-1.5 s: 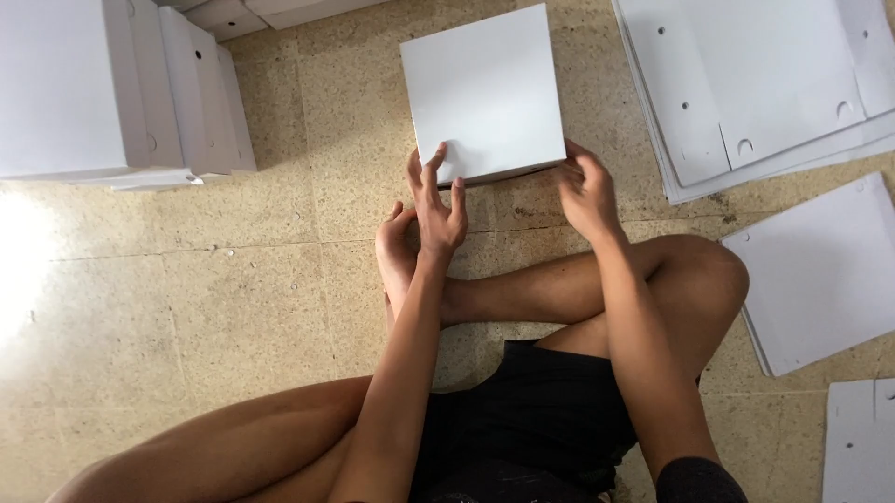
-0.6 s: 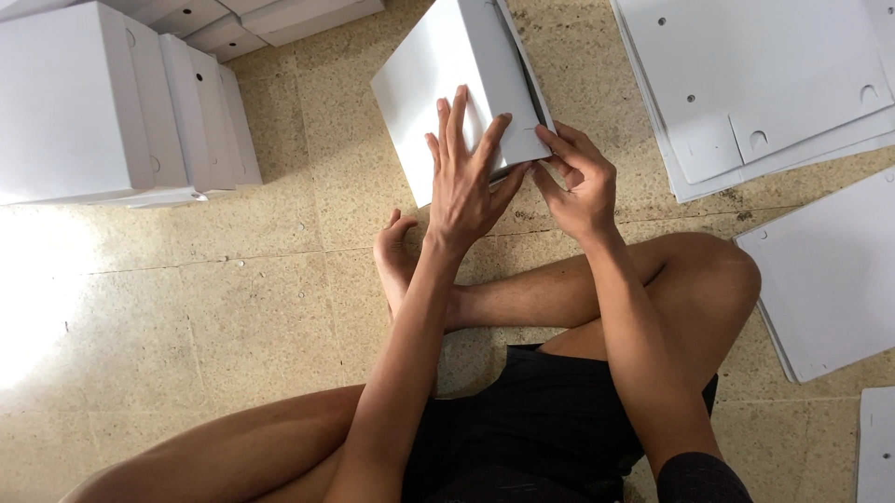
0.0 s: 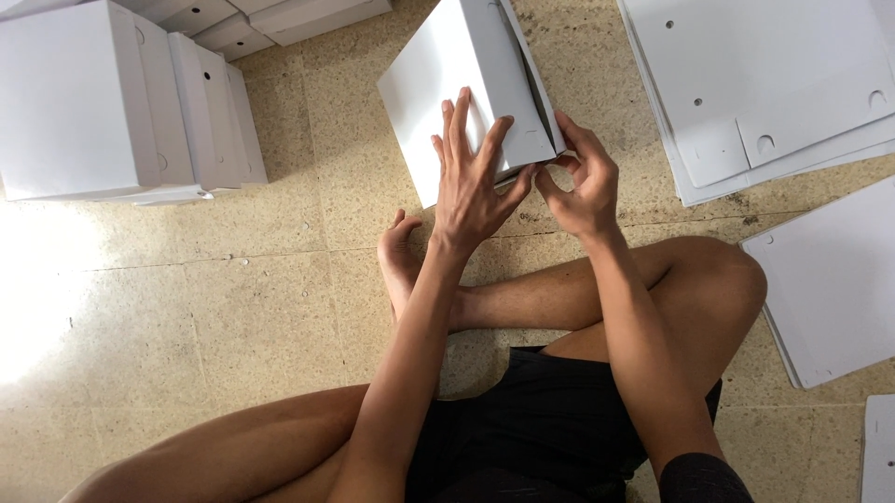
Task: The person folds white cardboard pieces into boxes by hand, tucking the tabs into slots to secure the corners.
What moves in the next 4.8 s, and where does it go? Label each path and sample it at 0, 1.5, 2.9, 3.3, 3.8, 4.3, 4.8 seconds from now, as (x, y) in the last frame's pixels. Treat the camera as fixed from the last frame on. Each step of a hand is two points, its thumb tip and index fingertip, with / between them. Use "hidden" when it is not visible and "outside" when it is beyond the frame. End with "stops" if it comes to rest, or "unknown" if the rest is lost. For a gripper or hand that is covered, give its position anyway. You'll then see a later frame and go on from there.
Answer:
white lidded cardboard box: (466, 95) (498, 111) (485, 133) (372, 109) (287, 104) (278, 107) (278, 107)
left hand: (537, 169)/(509, 118) (548, 218)/(538, 139) (436, 149)/(407, 147) (325, 163)/(301, 140) (332, 176)/(276, 164) (455, 157)/(437, 116) (551, 206)/(556, 169)
right hand: (535, 169)/(559, 115) (550, 146)/(536, 136) (523, 147)/(555, 126) (408, 131)/(423, 90) (305, 129)/(337, 95) (636, 137)/(705, 93) (669, 153)/(721, 111)

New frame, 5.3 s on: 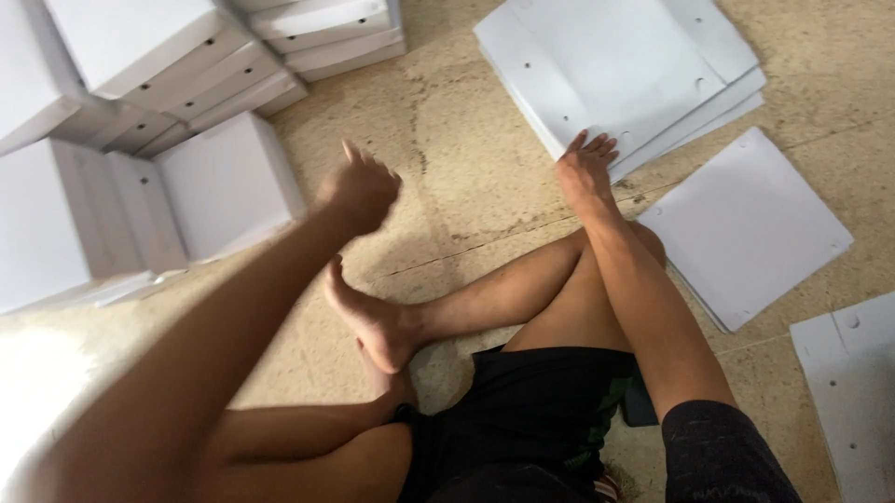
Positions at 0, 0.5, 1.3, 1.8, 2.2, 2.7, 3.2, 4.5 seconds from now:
white foldable cardboard box blank with grey inside: (618, 63) (624, 53) (631, 49) (655, 33) (596, 74) (516, 128) (450, 153) (399, 176)
left hand: (377, 211)/(385, 181) (320, 237)/(319, 211) (320, 230)/(314, 207) (476, 224)/(497, 205) (513, 240)/(514, 207) (462, 246)/(482, 227) (460, 251)/(464, 246) (472, 169)/(477, 161)
right hand: (574, 160)/(586, 134) (585, 157)/(595, 142) (589, 134)/(600, 128) (685, 56)/(698, 40) unknown

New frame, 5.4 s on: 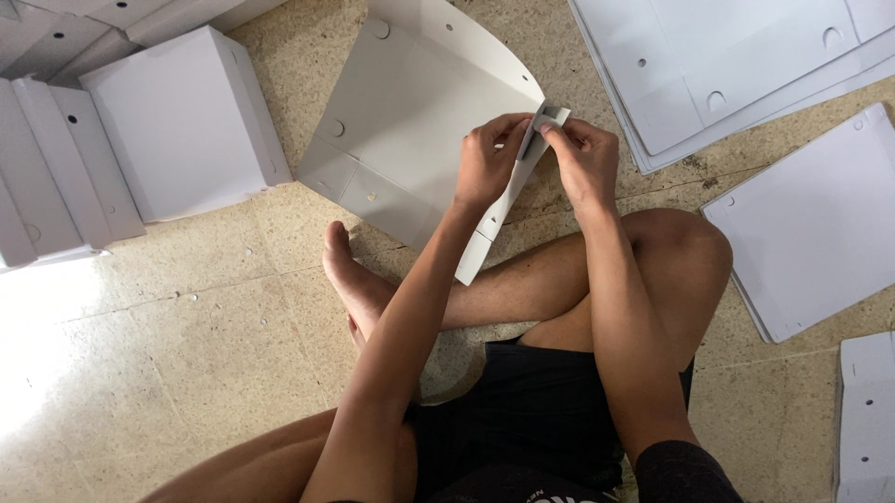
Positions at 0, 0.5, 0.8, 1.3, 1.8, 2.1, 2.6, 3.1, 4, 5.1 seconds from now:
white foldable cardboard box blank with grey inside: (427, 129) (425, 132) (422, 133) (421, 136) (424, 134) (454, 125) (425, 103) (404, 107) (405, 114) (403, 123)
left hand: (526, 121)/(534, 115) (533, 123)/(536, 111) (531, 123)/(538, 108) (534, 115)/(534, 96) (539, 124)/(552, 109) (521, 236)/(524, 162) (491, 199)/(493, 181) (486, 185)/(496, 154) (485, 161)/(488, 154) (496, 159)/(494, 154)
right hand: (535, 125)/(538, 136) (541, 122)/(541, 129) (546, 122)/(543, 127) (531, 125)/(540, 121) (546, 132)/(555, 98) (579, 111)/(575, 110) (517, 160)/(523, 164) (489, 162)/(501, 145) (502, 160)/(501, 143) (494, 157)/(500, 140)

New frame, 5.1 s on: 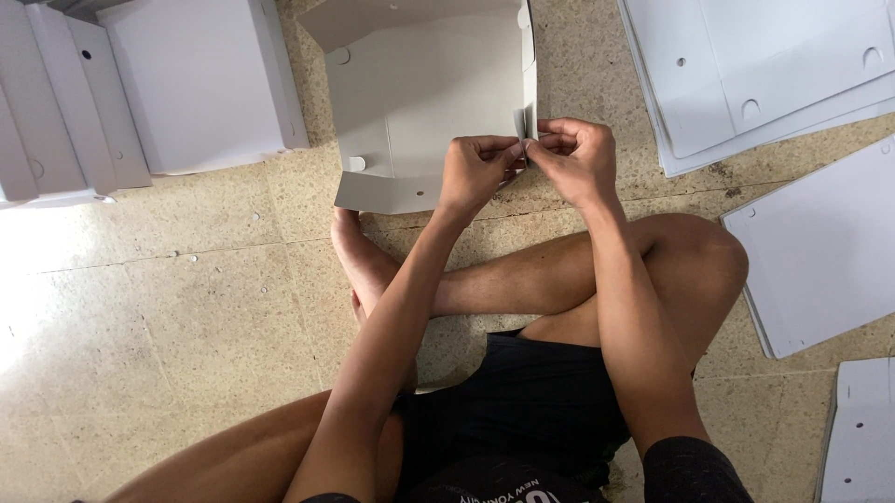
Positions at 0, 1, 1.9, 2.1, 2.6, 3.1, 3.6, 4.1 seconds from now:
white foldable cardboard box blank with grey inside: (434, 98) (481, 101) (467, 97) (451, 103) (452, 122) (446, 134) (453, 152) (460, 162)
left hand: (525, 146)/(521, 141) (536, 159)/(540, 150) (521, 206)/(517, 121) (538, 184)/(536, 139) (530, 134)/(535, 129) (518, 132)/(529, 105) (524, 138)/(537, 114) (537, 137)/(545, 126)
right hand: (524, 143)/(531, 126) (544, 111)/(567, 105) (561, 118)/(560, 128) (557, 112)/(561, 121) (546, 126)/(569, 92) (550, 117)/(553, 110) (542, 123)/(551, 114) (546, 118)/(555, 106)

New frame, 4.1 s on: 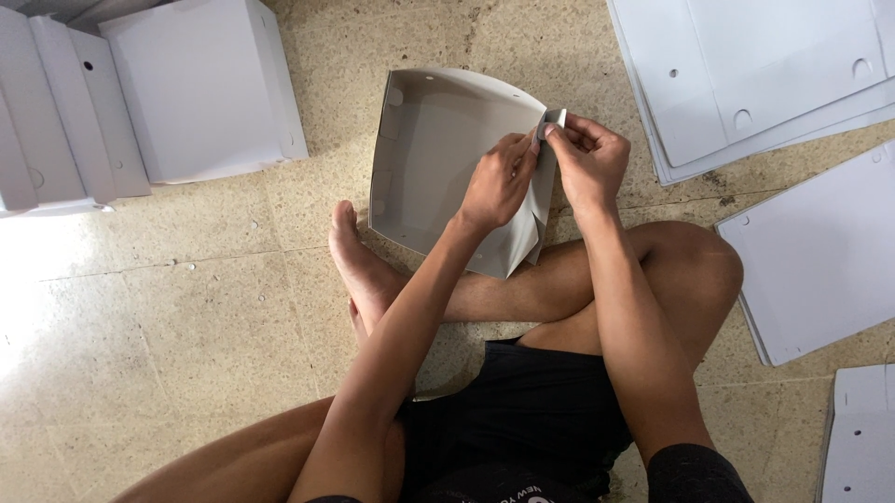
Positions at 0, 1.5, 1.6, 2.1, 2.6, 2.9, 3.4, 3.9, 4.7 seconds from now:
white foldable cardboard box blank with grey inside: (459, 168) (456, 166) (455, 166) (465, 169) (497, 129) (458, 107) (442, 108) stops
left hand: (534, 144)/(542, 132) (523, 127)/(533, 126) (530, 127)/(533, 123) (531, 152)/(537, 108) (551, 232)/(543, 211) (527, 171)/(520, 159) (509, 158)/(512, 144) stops
right hand: (543, 125)/(552, 113) (549, 117)/(539, 127) (546, 118)/(538, 128) (537, 130)/(536, 131) (592, 109)/(577, 117) (527, 129)/(531, 114) (530, 156)/(533, 142) (521, 153)/(527, 138) (522, 145)/(529, 137)

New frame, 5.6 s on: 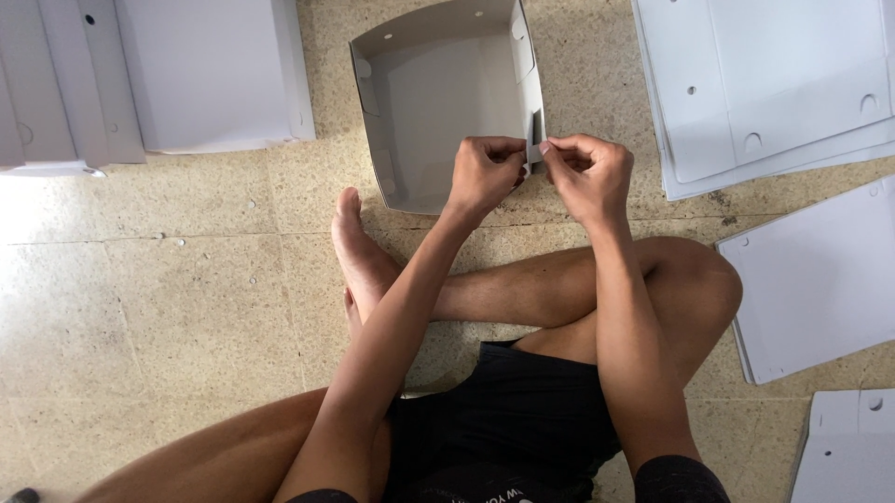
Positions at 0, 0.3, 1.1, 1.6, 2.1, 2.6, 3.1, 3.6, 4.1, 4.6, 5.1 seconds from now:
white foldable cardboard box blank with grey inside: (447, 105) (446, 108) (452, 113) (447, 107) (507, 74) (480, 73) (480, 74) (500, 141) (500, 148) (492, 161) (496, 153)
left hand: (520, 156)/(530, 146) (520, 153)/(532, 143) (530, 158)/(542, 144) (524, 143)/(539, 131) (506, 205)/(414, 138) (444, 171)/(393, 114) (448, 165)/(407, 115) (381, 52)/(388, 23) (431, 38)/(456, 73) (383, 71)/(362, 27) (441, 222)/(423, 175)
right hand: (547, 147)/(545, 142) (531, 160)/(544, 138) (551, 170)/(544, 143) (545, 148)/(542, 132) (573, 151)/(579, 135) (526, 172)/(547, 148) (516, 162)/(546, 122) (607, 53)/(609, 36) (585, 38)/(555, 73) (608, 94)/(629, 50) (533, 230)/(560, 203)

